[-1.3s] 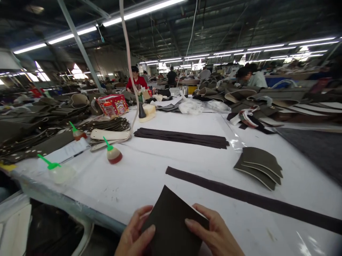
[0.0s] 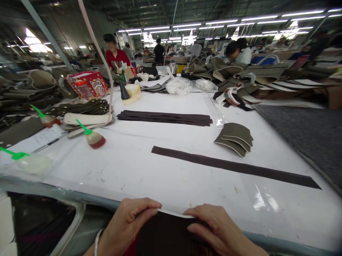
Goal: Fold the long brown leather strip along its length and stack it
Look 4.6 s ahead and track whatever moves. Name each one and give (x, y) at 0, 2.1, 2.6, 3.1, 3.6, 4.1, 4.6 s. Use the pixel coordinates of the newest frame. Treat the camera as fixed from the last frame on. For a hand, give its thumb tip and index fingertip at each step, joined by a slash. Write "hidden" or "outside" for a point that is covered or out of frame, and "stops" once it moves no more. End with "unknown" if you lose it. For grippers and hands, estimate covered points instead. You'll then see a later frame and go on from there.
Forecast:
dark olive leather panel: (170, 235) hidden (208, 169) (192, 190) (196, 205) (196, 211) (214, 168)

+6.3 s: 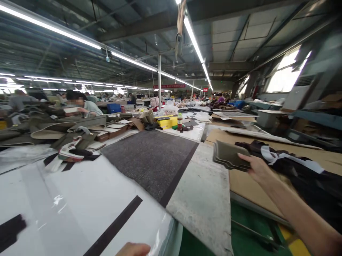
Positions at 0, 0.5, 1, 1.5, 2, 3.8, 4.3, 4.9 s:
long brown leather strip: (99, 245) (99, 245) (99, 245) outside outside outside outside outside

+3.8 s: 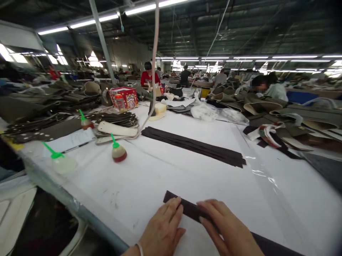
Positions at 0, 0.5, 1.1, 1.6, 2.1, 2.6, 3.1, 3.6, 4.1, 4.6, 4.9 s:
long brown leather strip: (256, 242) (226, 226) (225, 219) (216, 218) (212, 216) (203, 213) (206, 206) (206, 205) (206, 206) (201, 203) (202, 204)
left hand: (175, 225)/(182, 207) (162, 211)/(167, 198) (161, 210)/(163, 196) (157, 205)/(160, 193) (145, 199)/(154, 192) (145, 201)/(152, 193) (145, 200)/(152, 192) (145, 200)/(152, 192) (145, 200)/(152, 191) (142, 200)/(147, 188) (142, 195)/(148, 189)

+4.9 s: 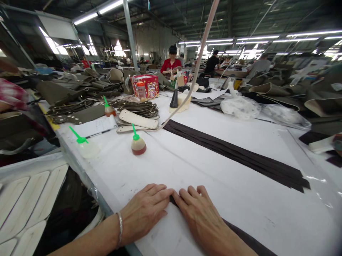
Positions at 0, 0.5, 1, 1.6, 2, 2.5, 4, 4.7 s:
long brown leather strip: (249, 240) (266, 247) outside outside outside outside outside outside
left hand: (165, 207)/(172, 200) (173, 203)/(179, 201) (180, 208)/(189, 201) (192, 218)/(197, 205) (189, 219)/(198, 206) (198, 224)/(207, 212) (240, 251)/(266, 245) (247, 254)/(278, 254)
right hand: (185, 206)/(173, 193) (195, 208)/(192, 211) (204, 215)/(200, 215) (216, 222)/(211, 221) (223, 226)/(219, 227) (237, 233)/(233, 237) outside outside

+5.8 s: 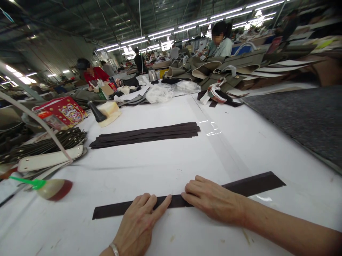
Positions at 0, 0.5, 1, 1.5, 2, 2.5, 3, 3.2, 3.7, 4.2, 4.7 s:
long brown leather strip: (191, 198) (187, 200) (191, 201) (193, 200) (192, 203) (195, 202) (195, 201) (196, 202) (200, 205) (202, 206) (203, 205)
left hand: (147, 214)/(170, 195) (154, 211)/(173, 197) (164, 208)/(184, 196) (174, 206)/(193, 192) (193, 203)/(208, 192) (199, 207)/(214, 193) (199, 207)/(221, 191) (201, 206)/(222, 192) (211, 204)/(232, 194) (222, 201)/(237, 196) (223, 200)/(241, 192)
right hand: (190, 198)/(190, 202) (204, 197)/(205, 201) (219, 196)/(219, 201) (226, 194)/(218, 196) (221, 190)/(218, 194) (231, 192)/(233, 198) (243, 194)/(243, 198) (250, 195)/(250, 199) (263, 195)/(263, 199) (274, 194)/(278, 201) (282, 194)/(284, 200)

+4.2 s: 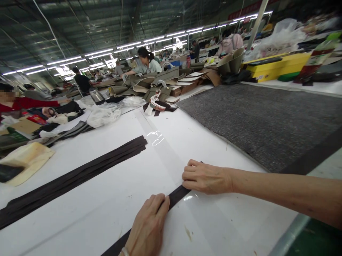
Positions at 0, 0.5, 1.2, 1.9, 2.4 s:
long brown leather strip: (134, 235) (137, 232) (146, 225) (153, 220) (156, 219)
left hand: (158, 212)/(171, 199) (160, 211)/(175, 192) (168, 206)/(181, 188) (177, 199)/(188, 183) (183, 194)/(195, 178)
right hand: (189, 184)/(194, 187) (194, 181)/(198, 183) (201, 175)/(202, 178) (210, 170)/(207, 172) (211, 171)/(207, 171)

